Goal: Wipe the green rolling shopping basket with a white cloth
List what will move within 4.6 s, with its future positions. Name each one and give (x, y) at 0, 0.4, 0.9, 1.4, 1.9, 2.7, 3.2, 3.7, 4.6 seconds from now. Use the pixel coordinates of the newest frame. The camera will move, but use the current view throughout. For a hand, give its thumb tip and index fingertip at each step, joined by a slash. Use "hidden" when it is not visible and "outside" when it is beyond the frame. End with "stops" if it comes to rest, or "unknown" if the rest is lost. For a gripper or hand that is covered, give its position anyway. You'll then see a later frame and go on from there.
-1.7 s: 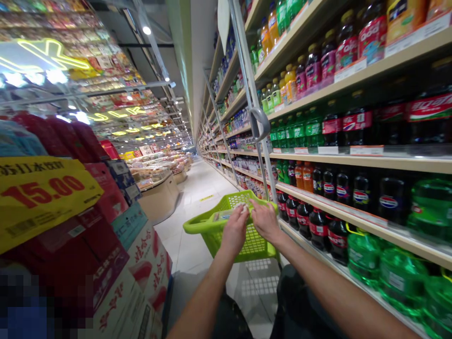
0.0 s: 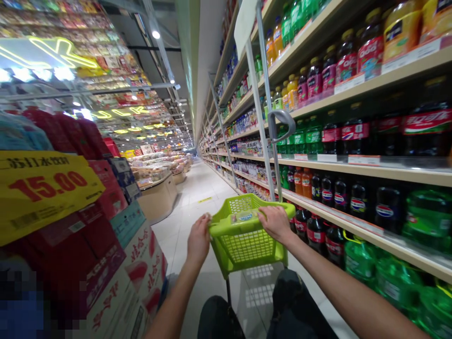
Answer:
green rolling shopping basket: (247, 233) (245, 232) (247, 233) (237, 234) (232, 237) (230, 237) (231, 236) (230, 235) (224, 235)
white cloth: (208, 218) (221, 216) (229, 215) (210, 217) (219, 218) (206, 223) (213, 223) (242, 212) (266, 198)
left hand: (208, 226)/(213, 217) (215, 226)/(220, 215) (224, 224)/(230, 215) (210, 225)/(215, 217) (215, 229)/(221, 221) (201, 231)/(205, 222) (208, 246)/(208, 224) (221, 239)/(219, 220) (217, 238)/(217, 220)
right hand: (258, 212)/(258, 212) (259, 214)/(255, 213) (265, 213)/(261, 215) (254, 215)/(250, 216) (250, 213)/(246, 213) (248, 214)/(243, 212) (212, 234)/(209, 226) (248, 220)/(238, 216) (262, 201)/(254, 198)

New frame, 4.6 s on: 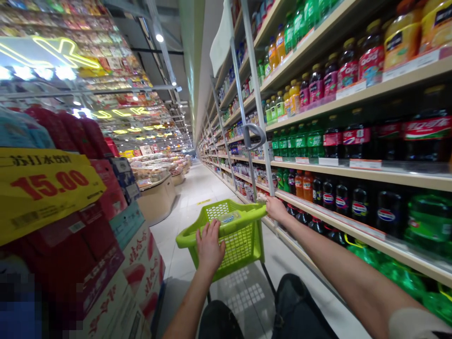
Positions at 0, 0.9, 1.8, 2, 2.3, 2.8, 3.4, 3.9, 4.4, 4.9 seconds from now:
white cloth: (268, 201) (236, 212) (234, 212) (243, 210) (229, 217) (225, 218) (254, 206) (248, 207) (249, 207) (237, 214)
left hand: (219, 241)/(219, 222) (217, 241)/(218, 224) (219, 242)/(220, 223) (221, 241)/(221, 223) (216, 242)/(217, 223) (211, 242)/(212, 225) (216, 243)/(217, 225) (209, 241)/(208, 226) (215, 242)/(213, 227) (214, 243)/(212, 228)
right hand: (264, 203)/(256, 200) (245, 220)/(236, 216) (242, 223)/(234, 216) (245, 220)/(237, 212) (239, 223)/(231, 217) (235, 222)/(228, 218) (252, 212)/(245, 208) (248, 216)/(241, 209) (251, 214)/(245, 206) (241, 217)/(233, 210)

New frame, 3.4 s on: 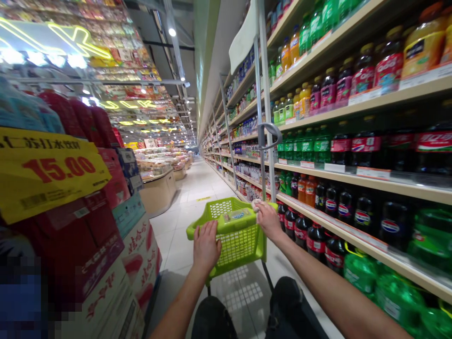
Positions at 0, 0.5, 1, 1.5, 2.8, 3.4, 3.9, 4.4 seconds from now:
white cloth: (257, 206) (251, 206) (252, 206) (240, 212) (225, 227) (214, 235) (227, 223) (231, 225)
left hand: (217, 240)/(219, 222) (211, 237)/(210, 222) (216, 238)/(215, 223) (215, 239)/(214, 224) (220, 229)/(221, 218) (210, 231)/(213, 220) (224, 228)/(228, 220) (228, 231)/(232, 221)
right hand: (255, 212)/(248, 207) (250, 215)/(244, 208) (254, 213)/(248, 205) (244, 216)/(236, 208) (247, 223)/(239, 214) (250, 225)/(241, 216) (249, 228)/(240, 216) (253, 229)/(244, 212)

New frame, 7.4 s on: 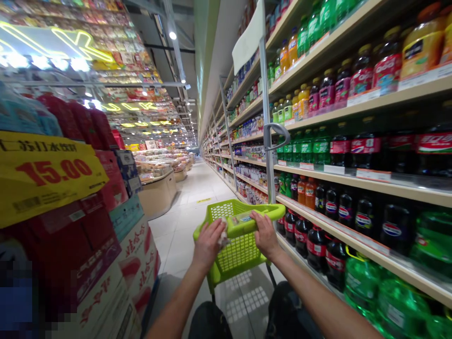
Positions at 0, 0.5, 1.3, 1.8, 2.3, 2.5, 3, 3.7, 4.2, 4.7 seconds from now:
green rolling shopping basket: (237, 238) (238, 238) (228, 240) (220, 245) (218, 252) (222, 250) (229, 251) (235, 246) stops
white cloth: (223, 233) (221, 230) (233, 232) (236, 231) (210, 250) (231, 242) (207, 254) (169, 264) (168, 288) (194, 269)
left hand: (217, 236)/(224, 224) (216, 232)/(224, 223) (227, 235)/(231, 226) (234, 234)/(239, 223) (208, 253)/(217, 237) (222, 250)/(230, 236) (196, 264)/(205, 245) (167, 274)/(168, 258) (168, 289)/(169, 271) (186, 284)/(198, 264)
right hand: (258, 231)/(251, 211) (259, 231)/(251, 212) (263, 221)/(254, 212) (267, 219)/(262, 208) (268, 217)/(265, 213) (261, 220)/(257, 219) (258, 227)/(254, 222) (262, 224)/(258, 220) stops

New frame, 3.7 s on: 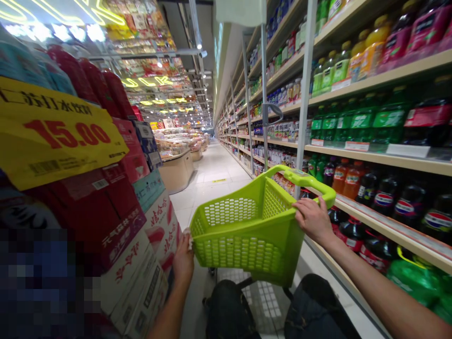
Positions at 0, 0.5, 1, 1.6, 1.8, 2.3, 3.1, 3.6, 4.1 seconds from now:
white cloth: (189, 239) (189, 262) (214, 247) (235, 244) (244, 253) (208, 253) (219, 246) (233, 246) (258, 251)
left hand: (187, 248)/(187, 233) (189, 262)/(189, 246) (207, 261)/(218, 244) (220, 259)/(229, 239) (238, 260)/(237, 237) (206, 263)/(208, 245) (202, 258)/(202, 233) (199, 254)/(203, 234) (234, 238)/(239, 219)
right hand: (295, 211)/(289, 206) (298, 208)/(293, 204) (297, 208)/(291, 204) (274, 232)/(270, 219) (236, 259)/(232, 244) (215, 267)/(209, 247) (231, 255)/(217, 257) (241, 257)/(229, 258) (261, 256)/(251, 252)

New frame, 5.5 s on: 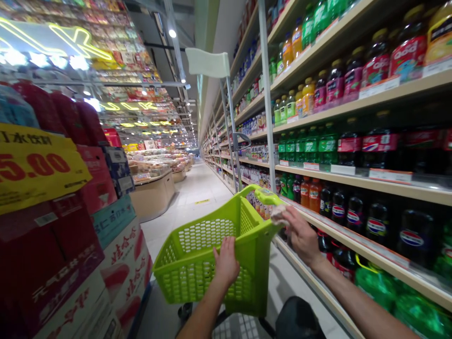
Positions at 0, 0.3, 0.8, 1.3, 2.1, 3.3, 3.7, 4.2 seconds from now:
white cloth: (280, 216) (261, 222) (299, 218) (281, 215) (257, 237) (278, 218) (258, 234) (258, 236)
left hand: (232, 265)/(233, 239) (233, 266)/(234, 240) (233, 267)/(235, 241) (237, 265)/(238, 240) (237, 267)/(239, 241) (240, 269)/(242, 241) (240, 266)/(241, 240) (241, 259)/(241, 236)
right hand: (291, 230)/(280, 217) (267, 231)/(254, 227) (302, 224)/(290, 213) (287, 219)/(279, 208) (272, 237)/(259, 230) (288, 224)/(279, 216) (274, 240)/(262, 234) (271, 247)/(259, 234)

